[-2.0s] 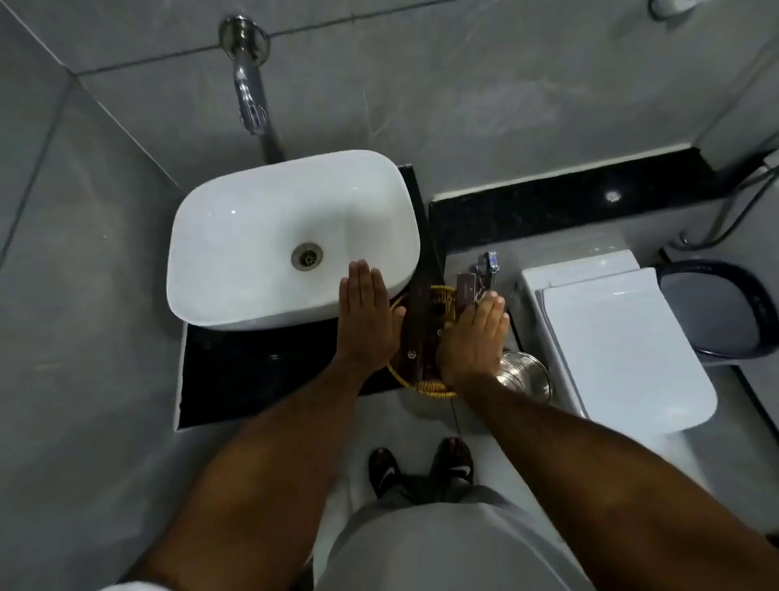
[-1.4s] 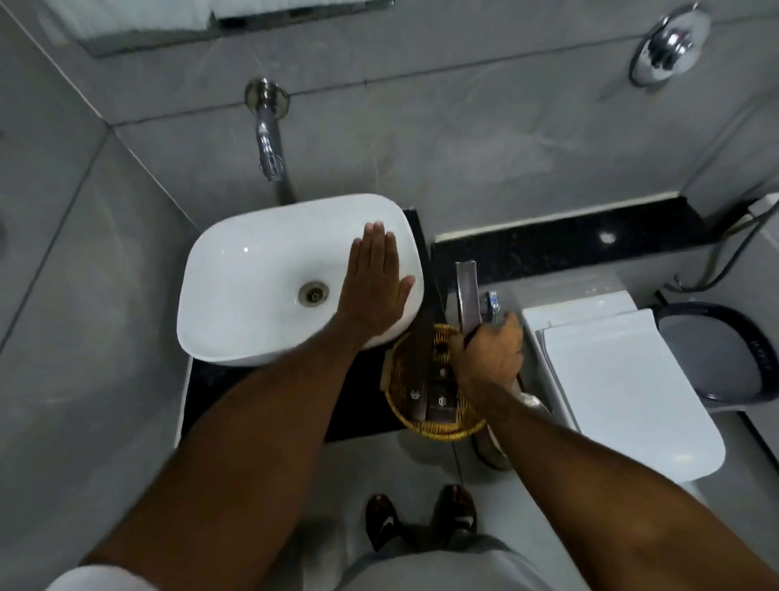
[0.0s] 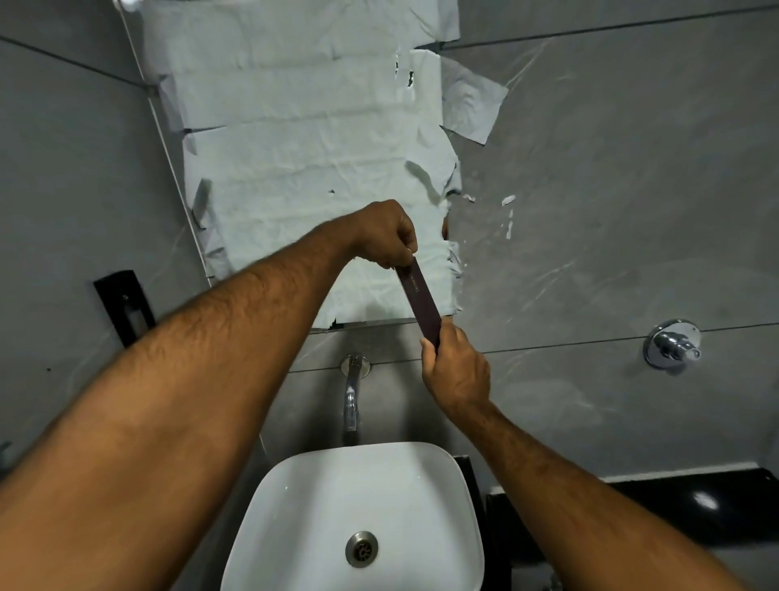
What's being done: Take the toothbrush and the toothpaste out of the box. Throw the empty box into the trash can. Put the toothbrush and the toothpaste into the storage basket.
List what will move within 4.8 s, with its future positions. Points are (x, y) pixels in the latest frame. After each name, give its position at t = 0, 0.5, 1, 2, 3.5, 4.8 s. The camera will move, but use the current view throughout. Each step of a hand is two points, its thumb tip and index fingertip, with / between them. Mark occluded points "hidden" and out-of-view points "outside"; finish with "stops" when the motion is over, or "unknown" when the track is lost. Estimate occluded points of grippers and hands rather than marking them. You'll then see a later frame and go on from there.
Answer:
long dark brown box: (421, 301) (402, 304) (373, 355) (493, 356) outside hidden
white toothbrush: hidden hidden hidden (375, 395) outside (562, 547)
small toothpaste tube: hidden hidden (368, 411) (387, 427) outside (567, 583)
left hand: (401, 258)/(407, 258) (366, 304)/(374, 303) (357, 385)/(382, 384) (387, 417)/(401, 415) outside (568, 587)/outside
right hand: (422, 339)/(442, 324) (458, 305)/(439, 290) (393, 318)/(379, 316) (503, 404)/(507, 385) outside (591, 566)/(587, 551)

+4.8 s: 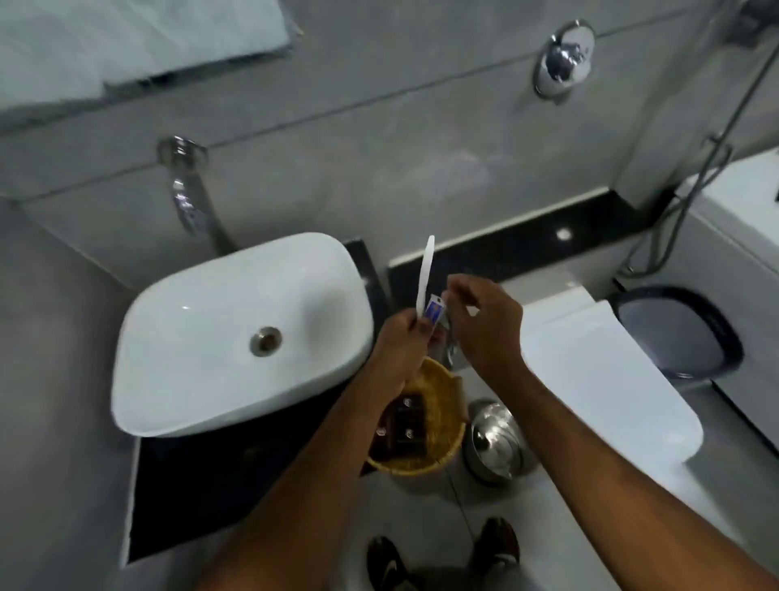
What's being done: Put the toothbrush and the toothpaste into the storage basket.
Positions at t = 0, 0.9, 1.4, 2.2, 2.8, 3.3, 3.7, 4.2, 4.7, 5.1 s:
white toothbrush: (424, 286) (364, 294) (432, 381) (428, 396) (423, 397) stops
small toothpaste tube: (432, 313) (268, 299) (357, 371) (357, 378) (358, 379) (373, 373) (414, 387) (430, 395) (432, 384) (437, 392)
left hand: (433, 316)/(444, 325) (269, 292)/(273, 325) (354, 377)/(366, 382) (354, 386)/(364, 396) (353, 387)/(363, 394) (367, 376)/(379, 380) (410, 389)/(413, 394) (401, 379)/(388, 359) (371, 426)/(357, 394) (374, 431)/(358, 394)
right hand: (452, 294)/(450, 283) (378, 317)/(375, 311) (432, 370)/(427, 377) (414, 394)/(449, 389) (416, 387)/(454, 386) (433, 339)/(428, 345) (421, 377)/(416, 363) (442, 402)/(440, 401) (450, 394)/(450, 400) (444, 408)/(447, 414)

